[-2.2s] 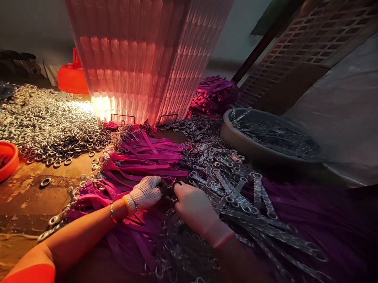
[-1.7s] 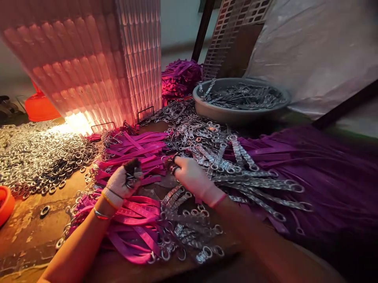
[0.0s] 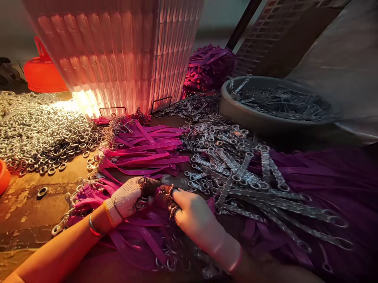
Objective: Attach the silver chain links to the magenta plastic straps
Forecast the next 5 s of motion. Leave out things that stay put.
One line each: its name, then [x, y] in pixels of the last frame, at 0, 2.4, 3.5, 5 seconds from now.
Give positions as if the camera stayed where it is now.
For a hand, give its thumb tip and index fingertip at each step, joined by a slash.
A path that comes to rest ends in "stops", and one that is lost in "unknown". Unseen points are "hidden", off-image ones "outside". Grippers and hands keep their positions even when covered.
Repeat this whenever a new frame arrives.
silver chain link strip: hidden hidden [208, 171] [172, 196]
left hand: [160, 186]/[164, 190] [164, 196]/[158, 200] [155, 197]/[158, 200] [160, 190]/[165, 184]
right hand: [173, 202]/[164, 202] [169, 198]/[166, 195] [206, 176]/[207, 177] [161, 188]/[165, 183]

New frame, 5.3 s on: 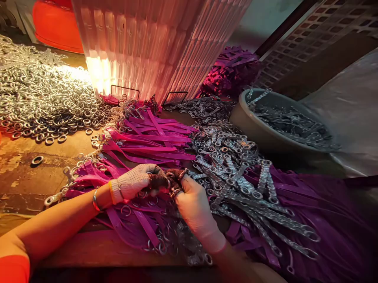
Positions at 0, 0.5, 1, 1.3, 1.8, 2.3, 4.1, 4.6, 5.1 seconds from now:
handful of silver rings: [144, 193] hidden hidden hidden hidden hidden hidden [136, 222] [153, 204]
magenta plastic strap: hidden hidden [161, 167] [160, 167] [158, 177] [157, 186] [158, 198] hidden hidden
silver chain link strip: [173, 189] [170, 192] [194, 194] hidden hidden hidden hidden hidden hidden
left hand: [168, 180]/[164, 186] [164, 178]/[161, 181] [150, 164]/[145, 166] [150, 168]/[154, 160] [159, 183]/[163, 185] [162, 193]/[167, 196] [135, 204]/[138, 207] [165, 205]/[159, 211] [176, 184]/[168, 191]
right hand: [170, 184]/[162, 176] [176, 195]/[171, 190] [201, 180]/[199, 188] [188, 185]/[181, 184] [180, 194]/[173, 191] [183, 198]/[175, 194] unknown

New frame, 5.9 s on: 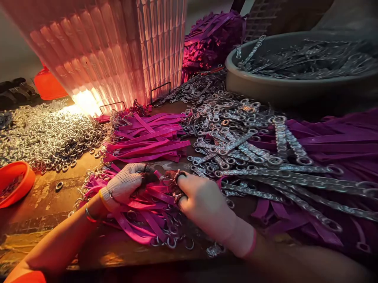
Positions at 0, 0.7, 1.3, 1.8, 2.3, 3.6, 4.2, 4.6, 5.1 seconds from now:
magenta plastic strap: [155, 179] [157, 188] [162, 192] [164, 199] hidden hidden hidden hidden hidden
magenta plastic strap: hidden hidden hidden hidden hidden hidden [170, 151] [158, 190] [144, 199]
left hand: [158, 176]/[158, 181] [160, 192]/[161, 195] [161, 191]/[165, 196] [148, 182]/[154, 180] unknown
right hand: [184, 190]/[173, 187] [184, 194]/[175, 192] [183, 197]/[178, 199] [202, 173]/[199, 174] [206, 174]/[198, 174] [185, 199]/[174, 195] [202, 183]/[192, 181] [182, 192]/[169, 188] [163, 193]/[160, 197]

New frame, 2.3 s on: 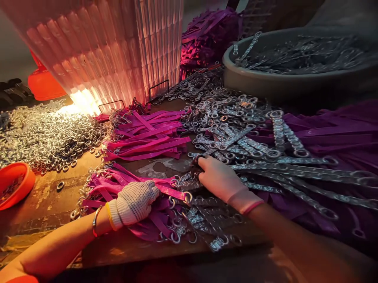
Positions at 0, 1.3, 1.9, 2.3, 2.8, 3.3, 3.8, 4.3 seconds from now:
magenta plastic strap: hidden hidden [169, 149] [159, 186] [147, 194] [127, 164] [126, 165] [128, 167]
right hand: [207, 169]/[199, 169] [187, 194]/[176, 190] [203, 177]/[193, 176] [184, 187]/[172, 184] [166, 189]/[163, 193] [174, 184]/[172, 186] [182, 183]/[177, 177] [180, 192]/[179, 190]

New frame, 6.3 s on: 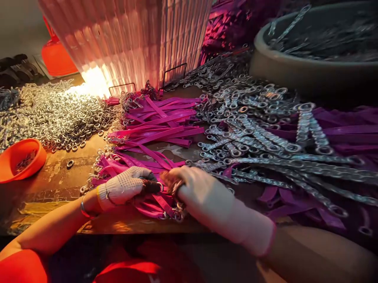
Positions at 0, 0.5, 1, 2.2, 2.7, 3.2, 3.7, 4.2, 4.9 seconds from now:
silver chain link strip: hidden hidden [200, 146] [181, 173] [176, 175] [202, 173] [203, 173] hidden hidden
silver chain link strip: hidden hidden hidden hidden hidden hidden [221, 127] [182, 156] [198, 154]
left hand: [154, 186]/[150, 192] [165, 180]/[162, 179] [179, 133]/[175, 138] [176, 169]/[169, 176] [167, 175]/[168, 179] [175, 172]/[176, 173] [166, 144]/[173, 150] [175, 154]/[180, 155] [178, 154]/[181, 153]
right hand: [178, 182]/[167, 179] [185, 181]/[182, 187] [206, 157]/[196, 159] [191, 171]/[181, 171] [181, 176]/[177, 174] [214, 148]/[211, 149] [225, 140]/[213, 139] [189, 163]/[172, 150] [189, 148]/[184, 144]

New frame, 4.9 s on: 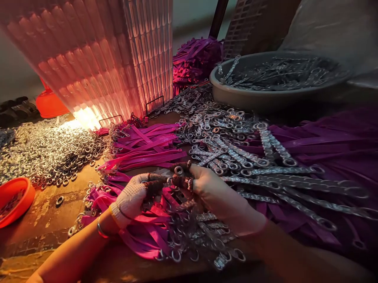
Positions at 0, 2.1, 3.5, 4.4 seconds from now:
handful of silver rings: [146, 204] [158, 195] hidden hidden
silver chain link strip: [182, 182] [180, 194] [182, 203] hidden
left hand: [163, 183]/[168, 181] [168, 174]/[173, 175] [171, 184]/[172, 189] [176, 155]/[177, 153]
right hand: [171, 179]/[168, 173] [185, 197]/[165, 178] [191, 192]/[174, 177] [202, 188]/[194, 188]

